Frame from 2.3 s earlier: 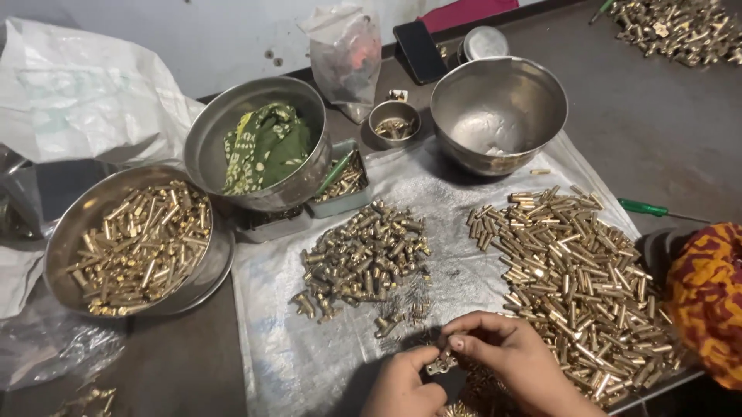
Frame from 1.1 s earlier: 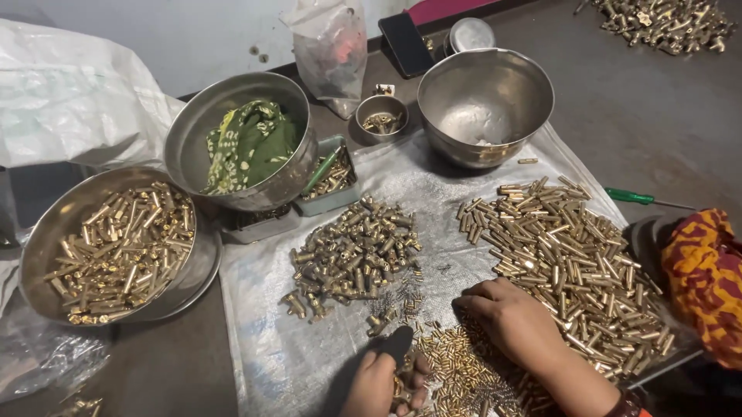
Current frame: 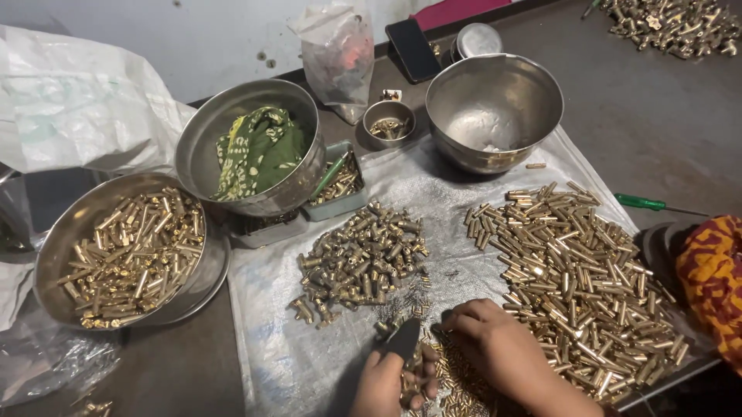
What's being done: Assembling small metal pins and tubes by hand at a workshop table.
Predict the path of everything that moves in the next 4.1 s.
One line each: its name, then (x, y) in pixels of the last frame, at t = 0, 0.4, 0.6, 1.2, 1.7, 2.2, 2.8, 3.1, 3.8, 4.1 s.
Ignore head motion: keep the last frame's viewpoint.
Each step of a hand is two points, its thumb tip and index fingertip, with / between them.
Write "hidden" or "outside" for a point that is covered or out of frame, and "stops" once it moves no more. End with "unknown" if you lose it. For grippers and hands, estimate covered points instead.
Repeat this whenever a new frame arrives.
flat black tool: (403, 341) (397, 338) (398, 340) (404, 344) (412, 352) (411, 357) (417, 371) (382, 358) (386, 350) (414, 390)
handful of brass cylinder fittings: (412, 373) (413, 373) (416, 376) (417, 384) (418, 392) (418, 397) (420, 409) (378, 394) (371, 345) (401, 386)
left hand: (400, 332)/(425, 358) (396, 331)/(426, 357) (401, 327)/(430, 368) (406, 336)/(429, 353) (407, 361)/(421, 371) (410, 357)/(427, 376) (413, 394)/(408, 394) (387, 359)/(395, 376) (393, 356)/(393, 340) (413, 390)/(417, 373)
right hand: (459, 347)/(446, 325) (456, 341)/(442, 324) (455, 343)/(449, 324) (439, 377)/(438, 366) (441, 388)/(436, 377) (439, 396)/(440, 379) (437, 411)/(445, 397) (448, 403)/(449, 392) (440, 339)/(443, 321) (459, 345)/(448, 321)

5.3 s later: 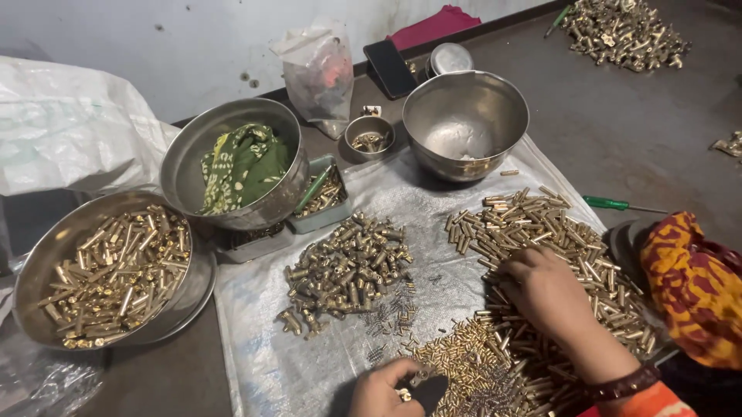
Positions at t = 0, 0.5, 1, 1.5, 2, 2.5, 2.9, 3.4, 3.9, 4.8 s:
flat black tool: (429, 393) (417, 385) (434, 387) (430, 400) (434, 410) (428, 391) (377, 361) (379, 355) (378, 353) hidden
handful of brass cylinder fittings: (405, 389) (407, 372) (423, 374) (419, 391) (420, 399) outside (386, 390) (389, 392) (388, 391) hidden
left hand: (429, 392)/(427, 370) (424, 382)/(428, 368) (427, 394)/(437, 365) (429, 398)/(428, 382) (435, 406)/(440, 382) (433, 386)/(438, 395) (387, 351)/(405, 370) (378, 369)/(392, 360) (367, 382)/(379, 348) unknown
right hand: (505, 286)/(501, 265) (451, 356)/(444, 333) (461, 354)/(454, 339) (447, 383)/(447, 369) (445, 391)/(447, 377) (445, 398)/(428, 364) (416, 344)/(415, 333) (409, 371)/(409, 362) (409, 386)/(411, 369) (421, 388)/(426, 377)

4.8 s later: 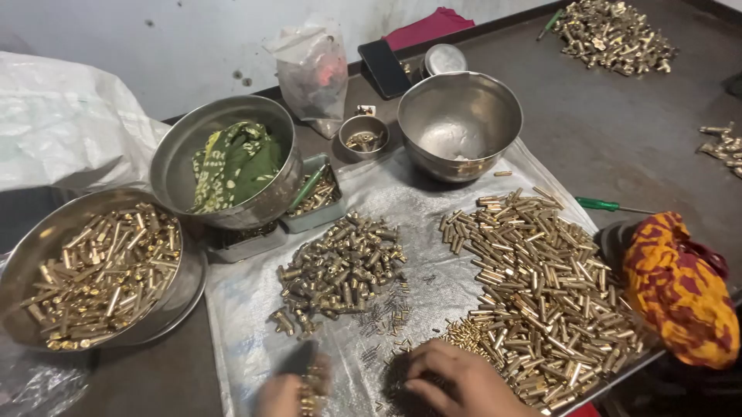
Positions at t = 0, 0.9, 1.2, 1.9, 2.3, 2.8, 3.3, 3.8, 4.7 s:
flat black tool: hidden (289, 326) (268, 330) (420, 395) (418, 398) (424, 394) (423, 398) (393, 374) (409, 389)
handful of brass cylinder fittings: (282, 322) (276, 323) (267, 344) (414, 381) (408, 378) (419, 375) (418, 379) (387, 365) (403, 371)

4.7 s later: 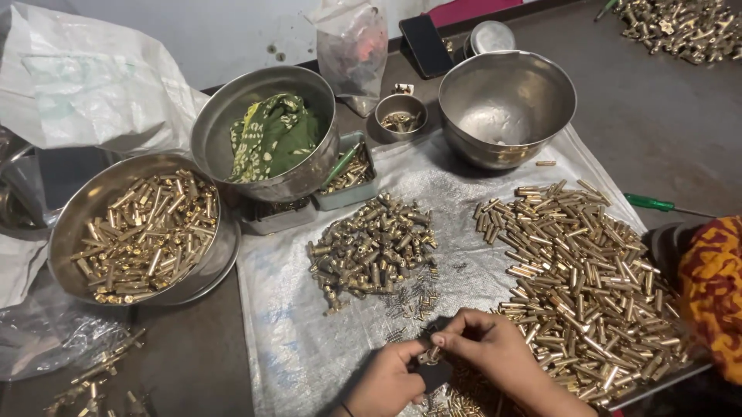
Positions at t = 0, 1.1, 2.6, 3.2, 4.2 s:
flat black tool: (434, 373) (385, 338) (369, 328) (332, 307) (434, 368)
handful of brass cylinder fittings: (430, 354) (402, 356) (376, 358) hidden (426, 347)
left hand: (442, 377)/(446, 367) (400, 331)/(417, 350) (372, 329)/(384, 336) (320, 311)/(335, 292) (431, 371)/(442, 349)
right hand: (441, 341)/(446, 346) (476, 314)/(476, 298) (435, 365)/(440, 353) (454, 345)/(448, 330) (456, 355)/(446, 332)

